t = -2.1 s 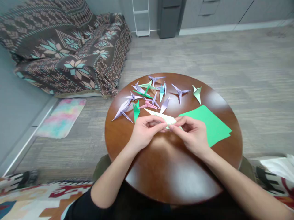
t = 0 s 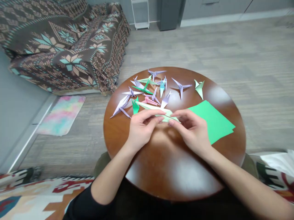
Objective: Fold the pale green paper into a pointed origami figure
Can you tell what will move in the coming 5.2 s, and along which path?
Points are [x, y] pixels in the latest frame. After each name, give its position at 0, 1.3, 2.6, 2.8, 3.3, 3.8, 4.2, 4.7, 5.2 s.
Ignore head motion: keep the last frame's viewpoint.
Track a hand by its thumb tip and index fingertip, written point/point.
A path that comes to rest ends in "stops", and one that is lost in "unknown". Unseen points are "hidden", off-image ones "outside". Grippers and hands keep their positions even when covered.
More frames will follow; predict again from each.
left hand: [165, 118]/[166, 114] [168, 121]/[166, 118] [168, 121]/[167, 116] [169, 122]/[168, 119] [169, 120]/[167, 119] stops
right hand: [168, 122]/[171, 119] [171, 120]/[173, 122] [173, 119]/[173, 119] [170, 120]/[170, 123] stops

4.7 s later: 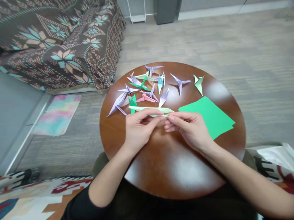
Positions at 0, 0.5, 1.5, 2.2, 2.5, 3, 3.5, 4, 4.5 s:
pale green folded origami paper: [160, 111] [160, 112] [160, 112] [155, 108] [171, 106] [162, 117] [160, 123] stops
left hand: [166, 117]/[163, 115] [167, 117]/[162, 115] [163, 114]/[159, 112] [158, 112]/[154, 109] [167, 122]/[167, 101] [166, 120]/[164, 113] [172, 126]/[172, 127] [169, 126]/[171, 128] [172, 129]/[171, 131]
right hand: [169, 118]/[166, 117] [168, 117]/[167, 119] [171, 114]/[172, 120] [176, 117]/[175, 115] [179, 108]/[181, 111] [168, 120]/[171, 122] [169, 121]/[171, 126] [166, 123]/[169, 125] [170, 119]/[172, 124]

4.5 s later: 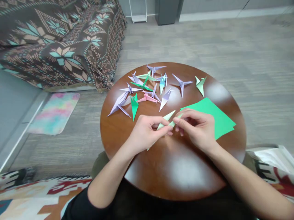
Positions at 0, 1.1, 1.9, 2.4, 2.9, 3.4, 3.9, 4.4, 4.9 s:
pale green folded origami paper: [163, 125] [162, 124] [161, 119] [161, 118] [166, 126] [176, 135] [184, 132] [175, 135] [176, 136]
left hand: [176, 129]/[174, 132] [172, 125]/[172, 130] [167, 118]/[170, 118] [170, 120]/[164, 112] [167, 123]/[164, 120] [163, 129]/[162, 128] [154, 115]/[154, 118] [171, 128]/[164, 128] [172, 127]/[167, 125]
right hand: [174, 119]/[176, 125] [170, 123]/[175, 125] [170, 115]/[172, 120] [162, 125]/[168, 125] [166, 125]/[169, 127] [172, 134]/[177, 136] [177, 130]/[184, 132] [167, 128]/[171, 131] [167, 128]/[170, 132]

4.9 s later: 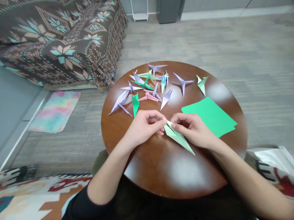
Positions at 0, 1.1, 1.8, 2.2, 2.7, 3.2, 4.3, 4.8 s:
pale green folded origami paper: [177, 135] [177, 136] [177, 138] [178, 139] [177, 137] [177, 135] [166, 123] [166, 115]
left hand: [173, 125]/[168, 123] [167, 127]/[166, 126] [166, 132]/[166, 132] [163, 131]/[163, 132] [167, 130]/[167, 131] [163, 127]/[164, 127] [162, 121]/[160, 120] [164, 111]/[167, 110]
right hand: [168, 127]/[171, 131] [169, 128]/[172, 131] [169, 132]/[174, 135] [170, 133]/[174, 137] [170, 130]/[172, 133] [171, 128]/[172, 131] [172, 125]/[172, 127] [178, 117]/[173, 115]

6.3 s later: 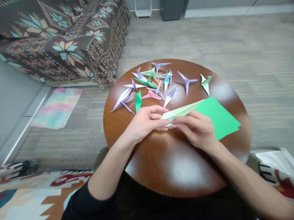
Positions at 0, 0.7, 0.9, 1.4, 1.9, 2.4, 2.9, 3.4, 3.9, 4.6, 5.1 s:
pale green folded origami paper: [178, 113] [178, 111] [186, 107] [167, 109] [174, 117] [169, 122] [168, 122] [169, 129] [167, 128] [170, 124] [171, 125]
left hand: [175, 125]/[171, 114] [176, 124]/[172, 114] [179, 125]/[173, 106] [160, 112]/[160, 111] [170, 120]/[168, 103] [175, 120]/[162, 111] [176, 122]/[168, 117] [179, 126]/[173, 124] [181, 125]/[171, 124] [175, 115]/[177, 127] [180, 122]/[176, 134]
right hand: [176, 123]/[170, 125] [174, 121]/[173, 123] [181, 115]/[187, 115] [185, 117]/[189, 115] [174, 121]/[172, 120] [171, 122]/[179, 119] [171, 121]/[173, 120] [173, 120]/[173, 122] [174, 118]/[174, 120] [177, 116]/[179, 119] [178, 115]/[179, 121]

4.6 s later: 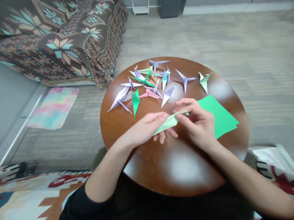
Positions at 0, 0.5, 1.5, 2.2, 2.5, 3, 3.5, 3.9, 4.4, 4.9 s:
left hand: [173, 114]/[175, 126] [178, 121]/[174, 134] [175, 118]/[172, 131] [176, 121]/[170, 135] [176, 120]/[170, 134] [176, 119]/[171, 134] [175, 121]/[171, 134] [171, 124]/[171, 128] [172, 125]/[170, 131] [167, 122]/[166, 125]
right hand: [175, 115]/[176, 118] [175, 114]/[177, 120] [174, 114]/[173, 119] [171, 116]/[172, 121] [172, 115]/[173, 121] [173, 114]/[174, 119] [171, 119]/[173, 121] [173, 120]/[178, 123] [173, 124]/[175, 127] [174, 123]/[174, 125]

